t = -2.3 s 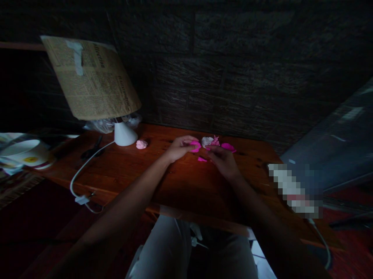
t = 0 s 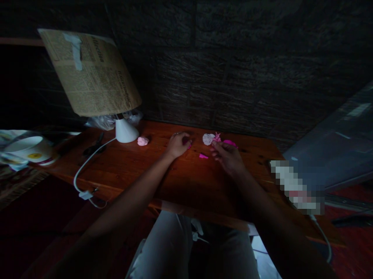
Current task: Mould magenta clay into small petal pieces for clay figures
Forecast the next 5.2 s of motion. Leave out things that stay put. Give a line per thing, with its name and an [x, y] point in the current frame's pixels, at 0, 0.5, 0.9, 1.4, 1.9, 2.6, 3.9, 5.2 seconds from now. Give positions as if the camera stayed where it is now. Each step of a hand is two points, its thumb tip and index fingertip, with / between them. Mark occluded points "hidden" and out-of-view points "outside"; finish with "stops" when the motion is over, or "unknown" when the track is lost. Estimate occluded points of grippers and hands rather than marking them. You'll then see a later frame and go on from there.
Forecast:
left hand: [191, 142]/[192, 138] [198, 139]/[200, 138] [213, 152]/[213, 149] [211, 147]/[211, 147] [209, 146]/[209, 147] [209, 144]/[211, 147] [211, 144]/[209, 145] [208, 140]/[205, 145]

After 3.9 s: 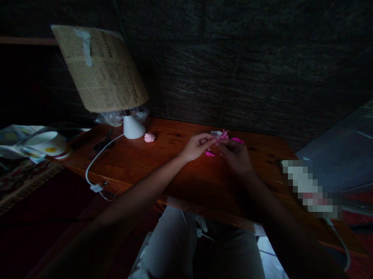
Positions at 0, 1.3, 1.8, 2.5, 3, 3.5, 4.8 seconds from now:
left hand: [218, 141]/[216, 142] [216, 137]/[212, 143] [217, 141]/[214, 146] [214, 136]/[210, 146] [218, 139]/[216, 146] stops

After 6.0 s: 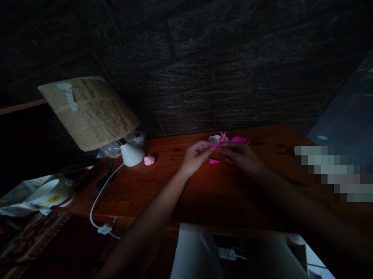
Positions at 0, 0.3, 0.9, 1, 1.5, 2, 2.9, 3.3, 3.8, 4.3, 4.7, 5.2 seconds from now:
magenta clay lump: [189, 154] [189, 154] [189, 154] [189, 154] [189, 154] [189, 154] [189, 154] [189, 154] [193, 152] [198, 150] [209, 152] [211, 155]
left hand: [217, 148]/[215, 148] [218, 150]/[217, 149] [215, 147]/[216, 147] [216, 147]/[216, 147] [215, 147]/[214, 150] [217, 148]/[215, 152] [218, 149]/[215, 156] [220, 150]/[219, 156] [203, 144]/[205, 146] [201, 150]/[198, 149] [212, 154]/[208, 149] [214, 156]/[209, 151]
right hand: [216, 149]/[215, 150] [216, 149]/[216, 154] [216, 149]/[214, 151] [216, 149]/[214, 150] [214, 151]/[214, 153] [216, 148]/[215, 149] [217, 147]/[214, 149] [215, 148]/[215, 150] [217, 147]/[218, 151] [216, 150]/[216, 149] [215, 152]/[211, 154] [216, 155]/[214, 159]

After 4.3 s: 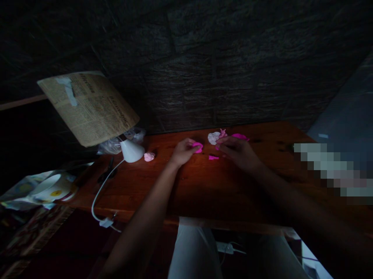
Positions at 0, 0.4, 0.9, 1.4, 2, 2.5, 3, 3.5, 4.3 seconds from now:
magenta clay lump: [198, 146] [208, 148] [210, 151] [204, 146] hidden hidden hidden hidden hidden
left hand: [200, 147]/[198, 145] [212, 151]/[207, 145] [213, 152]/[208, 147] [204, 144]/[202, 141] [206, 143]/[207, 143] [214, 147]/[214, 150] [214, 145]/[211, 148] [216, 149]/[214, 148] [214, 146]/[213, 150]
right hand: [215, 146]/[215, 145] [214, 149]/[211, 150] [216, 151]/[213, 155] [219, 148]/[215, 151] [215, 148]/[213, 147] [211, 151]/[213, 144] [212, 150]/[213, 147] [212, 150]/[213, 149] [212, 150]/[210, 149]

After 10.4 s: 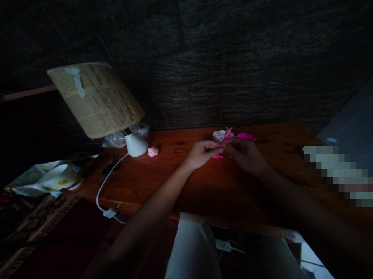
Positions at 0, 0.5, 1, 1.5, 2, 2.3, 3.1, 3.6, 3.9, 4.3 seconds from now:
left hand: [225, 151]/[223, 150] [225, 149]/[223, 149] [220, 145]/[219, 144] [220, 144]/[218, 143] [219, 143]/[219, 144] [218, 145]/[219, 146] [220, 144]/[220, 144] [222, 142]/[219, 147] stops
right hand: [221, 143]/[220, 147] [220, 144]/[221, 149] [222, 141]/[217, 143] [222, 141]/[220, 143] [222, 144]/[220, 145] [221, 146]/[219, 146] [221, 144]/[220, 145] [218, 146]/[219, 142] [220, 145]/[224, 141] [218, 146]/[228, 144]

